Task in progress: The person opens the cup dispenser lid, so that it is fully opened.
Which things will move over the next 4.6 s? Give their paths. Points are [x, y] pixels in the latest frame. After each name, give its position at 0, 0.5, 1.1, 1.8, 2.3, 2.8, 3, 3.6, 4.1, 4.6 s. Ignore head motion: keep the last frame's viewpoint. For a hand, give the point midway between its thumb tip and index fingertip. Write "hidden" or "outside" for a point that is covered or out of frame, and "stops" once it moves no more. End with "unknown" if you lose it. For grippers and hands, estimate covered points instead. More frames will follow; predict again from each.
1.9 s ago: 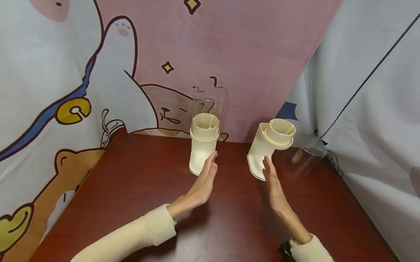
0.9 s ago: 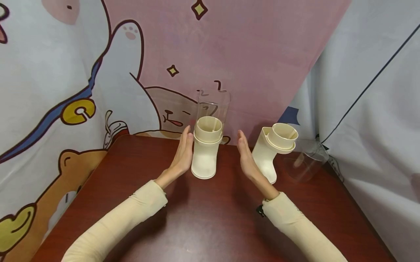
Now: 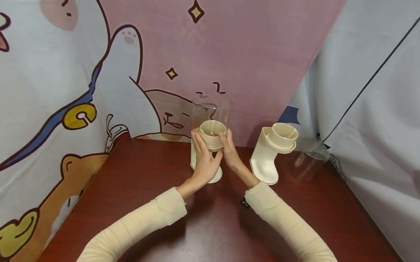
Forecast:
cream cup dispenser base: [208, 151] [208, 150] [209, 151] [208, 150] [209, 151] [210, 155] [211, 159] [214, 175] [215, 183] [216, 193]
clear plastic dispenser lid: [211, 119] [211, 118] [209, 120] [209, 118] [210, 119] [213, 125] [215, 127] [220, 143] [221, 150] [222, 160]
left hand: [212, 140] [190, 124] [201, 135] [201, 125] [208, 127] [209, 131] [210, 135] [213, 152] [213, 160] [213, 171]
right hand: [227, 129] [230, 135] [224, 136] [225, 122] [219, 123] [221, 128] [223, 132] [228, 149] [230, 157] [232, 168]

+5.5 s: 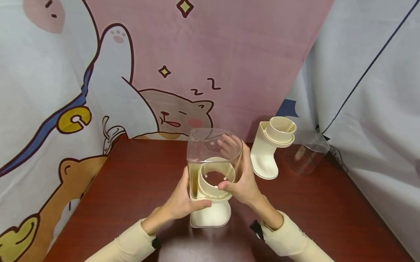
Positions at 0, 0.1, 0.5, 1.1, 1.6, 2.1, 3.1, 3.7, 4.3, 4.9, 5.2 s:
clear plastic dispenser lid: [214, 158] [213, 158] [212, 158] [213, 157] [213, 156] [218, 154] [212, 155] [212, 157] [235, 132] [230, 148] [225, 145]
right hand: [230, 160] [229, 158] [226, 155] [228, 155] [229, 158] [231, 154] [228, 145] [223, 148] [255, 118] [238, 133] [232, 141]

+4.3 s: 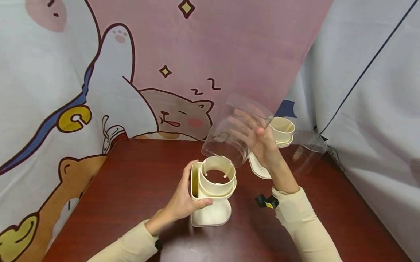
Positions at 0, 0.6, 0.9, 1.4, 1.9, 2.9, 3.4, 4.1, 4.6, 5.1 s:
cream cup dispenser base: [213, 192] [213, 192] [213, 192] [213, 192] [213, 192] [213, 192] [214, 190] [210, 189] [211, 188] [203, 183]
clear plastic dispenser lid: [237, 130] [230, 147] [225, 144] stops
left hand: [211, 181] [210, 181] [210, 182] [210, 182] [210, 182] [206, 179] [200, 173] [193, 162] [199, 164] [198, 151]
right hand: [256, 118] [238, 133] [232, 141] [231, 142] [230, 144] [232, 145] [232, 161] [233, 153] [221, 152] [218, 150]

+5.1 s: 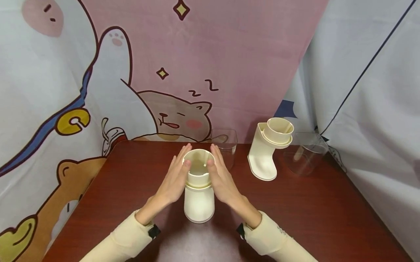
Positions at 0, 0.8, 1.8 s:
cream cup dispenser base: [199, 186] [188, 161] hidden
left hand: [195, 152] [184, 130] unknown
right hand: [215, 152] [203, 130] unknown

